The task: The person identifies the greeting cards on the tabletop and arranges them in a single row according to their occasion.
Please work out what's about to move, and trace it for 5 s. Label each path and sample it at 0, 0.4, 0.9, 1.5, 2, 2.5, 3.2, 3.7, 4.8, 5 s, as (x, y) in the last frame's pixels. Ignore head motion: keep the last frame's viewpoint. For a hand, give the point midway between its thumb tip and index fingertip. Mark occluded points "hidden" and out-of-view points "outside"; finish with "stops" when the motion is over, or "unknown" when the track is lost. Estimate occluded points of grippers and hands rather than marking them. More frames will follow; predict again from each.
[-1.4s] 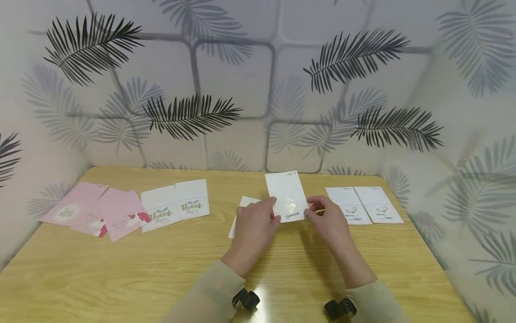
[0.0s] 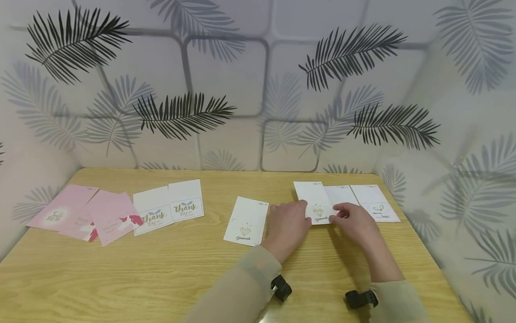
left hand: (304, 210) (304, 212) (302, 212) (302, 214) (302, 215) (302, 215) (301, 215) (301, 210) (288, 203) (280, 202)

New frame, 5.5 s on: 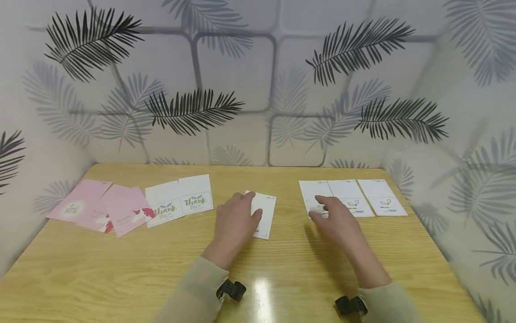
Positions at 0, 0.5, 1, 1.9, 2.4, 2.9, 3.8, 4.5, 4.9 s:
white card with gold heart design: (262, 213) (262, 213) (262, 213) (255, 214) (256, 214) (256, 213) (265, 204) (282, 193) (287, 194)
left hand: (259, 199) (245, 204) (243, 210) (246, 215) (246, 217) (246, 215) (248, 206) (266, 197) (273, 200)
right hand: (309, 201) (289, 206) (278, 209) (270, 213) (268, 213) (269, 209) (277, 203) (296, 192) (301, 193)

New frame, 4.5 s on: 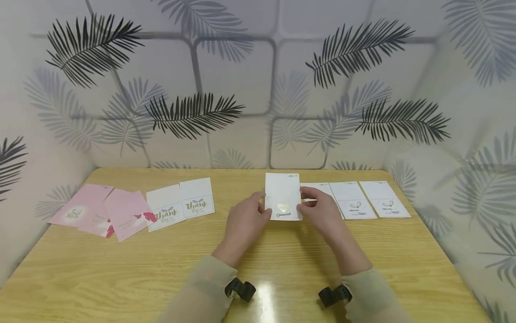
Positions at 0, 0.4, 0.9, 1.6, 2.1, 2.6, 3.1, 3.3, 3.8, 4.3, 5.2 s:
left hand: (267, 200) (274, 202) (275, 204) (275, 204) (274, 205) (275, 208) (275, 208) (275, 206) (276, 209) (276, 208) (262, 197)
right hand: (297, 194) (302, 195) (303, 198) (300, 201) (299, 203) (296, 204) (294, 208) (294, 208) (294, 208) (295, 205) (290, 194)

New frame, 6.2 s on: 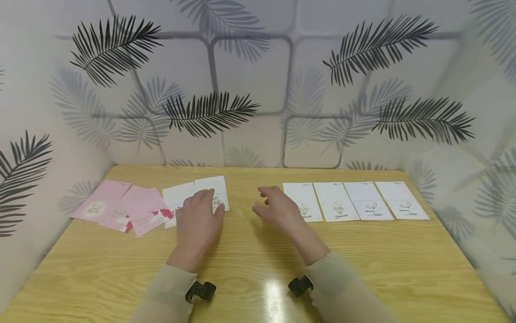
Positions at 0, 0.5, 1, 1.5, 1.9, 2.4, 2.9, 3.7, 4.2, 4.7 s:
white thank-you card with blue bow: (213, 190) (213, 190) (213, 190) (211, 195) (211, 196) (210, 196) (210, 195) (212, 193) (221, 188) (229, 185)
left hand: (222, 195) (208, 195) (204, 196) (203, 200) (205, 204) (205, 205) (205, 206) (205, 202) (210, 194) (218, 192)
right hand: (257, 194) (241, 195) (233, 196) (231, 199) (232, 205) (232, 208) (232, 207) (233, 196) (242, 193) (248, 191)

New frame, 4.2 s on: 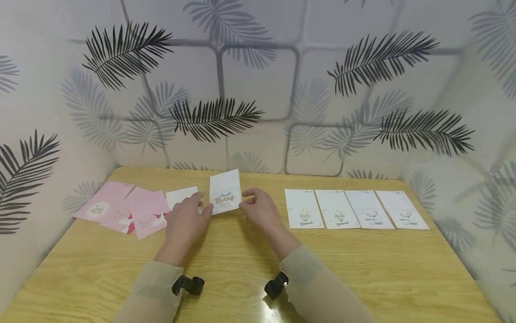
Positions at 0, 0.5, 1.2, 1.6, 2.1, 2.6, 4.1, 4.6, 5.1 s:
white thank-you card with blue bow: (225, 192) (232, 188) (253, 190) (262, 196) (270, 201) (271, 205) stops
left hand: (213, 198) (221, 195) (240, 197) (249, 202) (256, 205) (258, 211) stops
right hand: (245, 197) (251, 196) (271, 201) (280, 206) (287, 211) (287, 214) stops

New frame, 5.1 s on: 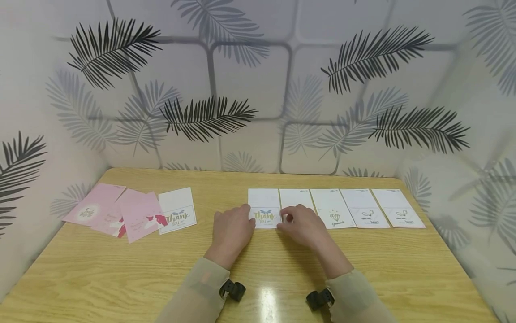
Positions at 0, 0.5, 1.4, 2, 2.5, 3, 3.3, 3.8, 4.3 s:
left hand: (253, 214) (250, 210) (221, 202) (190, 203) (175, 207) (172, 210) (171, 212) (172, 214) (173, 217)
right hand: (280, 217) (280, 211) (262, 202) (227, 205) (212, 209) (205, 210) (202, 210) (200, 217) (202, 217)

